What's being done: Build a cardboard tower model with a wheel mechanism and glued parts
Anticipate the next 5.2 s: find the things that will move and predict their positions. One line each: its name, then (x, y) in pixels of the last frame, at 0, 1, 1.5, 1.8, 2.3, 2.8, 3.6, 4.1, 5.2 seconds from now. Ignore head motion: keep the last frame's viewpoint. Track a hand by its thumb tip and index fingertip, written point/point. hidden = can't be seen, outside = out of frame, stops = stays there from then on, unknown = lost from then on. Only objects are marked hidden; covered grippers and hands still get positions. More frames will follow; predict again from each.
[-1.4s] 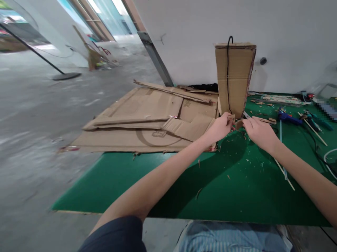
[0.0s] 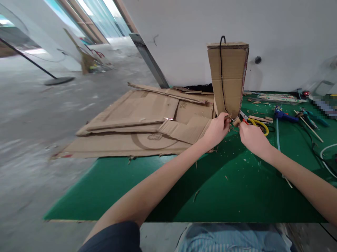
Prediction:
thin metal screwdriver: hidden (235, 122) (236, 121) (236, 121) hidden hidden (235, 109) hidden hidden
small cardboard square with hole: (236, 122) (241, 121) (237, 123) (240, 120) (235, 116) (237, 115) (236, 117) (238, 115) (235, 126)
left hand: (227, 121)/(229, 117) (228, 122)/(229, 117) (228, 124)/(230, 119) (229, 122)/(231, 116) (232, 120)/(235, 113) (236, 119)/(241, 113) (237, 120)/(243, 113) (242, 122)/(241, 111) (239, 125)/(235, 99)
right hand: (243, 128)/(241, 131) (239, 125)/(240, 129) (244, 130)/(242, 131) (240, 125)/(242, 128) (240, 118)/(240, 123) unknown

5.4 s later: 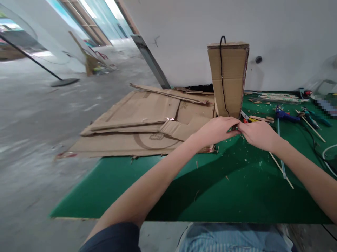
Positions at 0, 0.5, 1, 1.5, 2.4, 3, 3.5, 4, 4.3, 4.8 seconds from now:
red and yellow handled scissors: (247, 118) (247, 118) (247, 118) (247, 118) (247, 118) (247, 118) (251, 124) (266, 113) (290, 107) (318, 112)
thin metal screwdriver: hidden hidden (240, 133) (241, 134) (245, 137) (251, 149) stops
small cardboard square with hole: (234, 127) (236, 126) (231, 129) (231, 131) (229, 133) stops
left hand: (238, 133)/(239, 128) (239, 131)/(241, 128) (236, 137)/(239, 134) (237, 139)/(237, 135) (226, 133)/(226, 130) (231, 140)/(232, 132) (244, 134)/(242, 131) (247, 130)/(245, 127) (248, 128)/(248, 126) (238, 109)/(238, 107)
right hand: (242, 130)/(240, 132) (243, 128)/(247, 137) (241, 134)/(243, 144) (248, 138)/(246, 141) (254, 141)/(252, 147) (253, 151)/(252, 150) (251, 130)/(255, 125) (264, 122)/(266, 122) (274, 120)/(279, 119) (289, 111)/(292, 111)

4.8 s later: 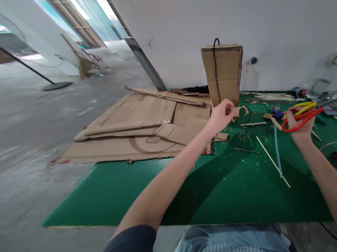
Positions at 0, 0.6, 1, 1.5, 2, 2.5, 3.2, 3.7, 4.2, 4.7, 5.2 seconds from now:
red and yellow handled scissors: (311, 112) (288, 110) (273, 116) (258, 128) (256, 130) (256, 129) (256, 130) (255, 131) stops
small cardboard scrap: (235, 111) (243, 112) (248, 112) (229, 106) (234, 109) (234, 110) (224, 102) (231, 107) (232, 108) stops
left hand: (234, 110)/(234, 108) (262, 119)/(265, 117) (249, 111)/(253, 113) (227, 107)/(219, 105) (231, 111)/(228, 110) (230, 111)/(228, 111) (226, 108)/(220, 105) (232, 111)/(226, 112) (235, 113)/(231, 116) (235, 115)/(234, 117) (236, 115)/(234, 118)
right hand: (284, 111)/(287, 111) (278, 113)/(278, 114) (267, 123)/(267, 121) (253, 139)/(255, 131) (251, 140)/(258, 137) (252, 139)/(258, 137) (251, 139)/(257, 137) (250, 139)/(254, 137) stops

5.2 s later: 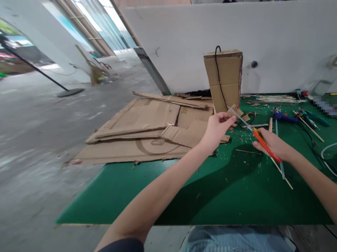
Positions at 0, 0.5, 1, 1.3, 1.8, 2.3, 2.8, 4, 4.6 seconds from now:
red and yellow handled scissors: (255, 134) (255, 134) (254, 134) (254, 134) (257, 131) (257, 133) (255, 134) (257, 135) (258, 143)
left hand: (237, 117)/(235, 120) (237, 118)/(236, 120) (236, 118)/(235, 121) (235, 119)/(234, 122) (230, 116)/(228, 116) (232, 115)/(228, 114) (236, 118)/(233, 117) (234, 129)/(228, 97) (230, 132)/(238, 127)
right hand: (251, 142)/(256, 139) (252, 140)/(256, 139) (250, 141)/(259, 142) (249, 141)/(260, 144) (252, 138)/(261, 139) (252, 142)/(256, 140) (251, 141)/(256, 141) (252, 143)/(263, 145) (251, 147)/(264, 148)

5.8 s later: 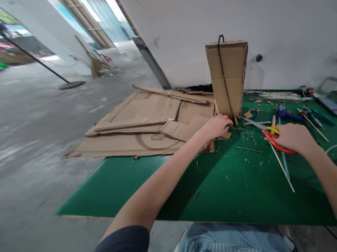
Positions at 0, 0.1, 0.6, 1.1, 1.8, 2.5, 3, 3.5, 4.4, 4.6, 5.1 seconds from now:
red and yellow handled scissors: (270, 133) (270, 130) (262, 117) (256, 119) stops
blue hot glue gun: (286, 113) (286, 113) (286, 113) (286, 113) (287, 115) (294, 107) (287, 110) hidden hidden (299, 112) (298, 112)
small cardboard square with hole: (226, 136) (226, 136) (226, 136) (226, 136) (225, 137) (223, 138) (234, 140) stops
left hand: (227, 125)/(232, 125) (226, 124)/(231, 123) (231, 127)/(233, 123) (226, 127)/(230, 128) (223, 143)/(223, 138) (229, 131)/(230, 129) (234, 133)/(231, 134) (226, 133)/(228, 131) (232, 117)/(233, 112) (233, 118)/(234, 111) (228, 109)/(229, 113)
right hand: (265, 138)/(278, 136) (266, 133)/(279, 134) (260, 122)/(268, 125) (271, 117)/(269, 107) (290, 121)/(294, 116) (295, 117)/(303, 104) (284, 120)/(292, 108) unknown

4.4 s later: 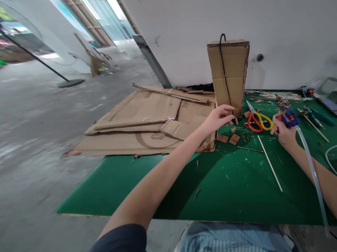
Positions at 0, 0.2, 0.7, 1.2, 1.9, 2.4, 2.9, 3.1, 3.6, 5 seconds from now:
blue hot glue gun: hidden (300, 112) (299, 112) (290, 114) (259, 133) (257, 136) stops
small cardboard scrap: (232, 115) (232, 114) (230, 114) (231, 116) (234, 119) (236, 122) stops
left hand: (233, 117)/(234, 111) (234, 117)/(235, 110) (229, 109)/(229, 113) (229, 112)/(228, 109) (234, 118)/(231, 117) (236, 122)/(234, 121) stops

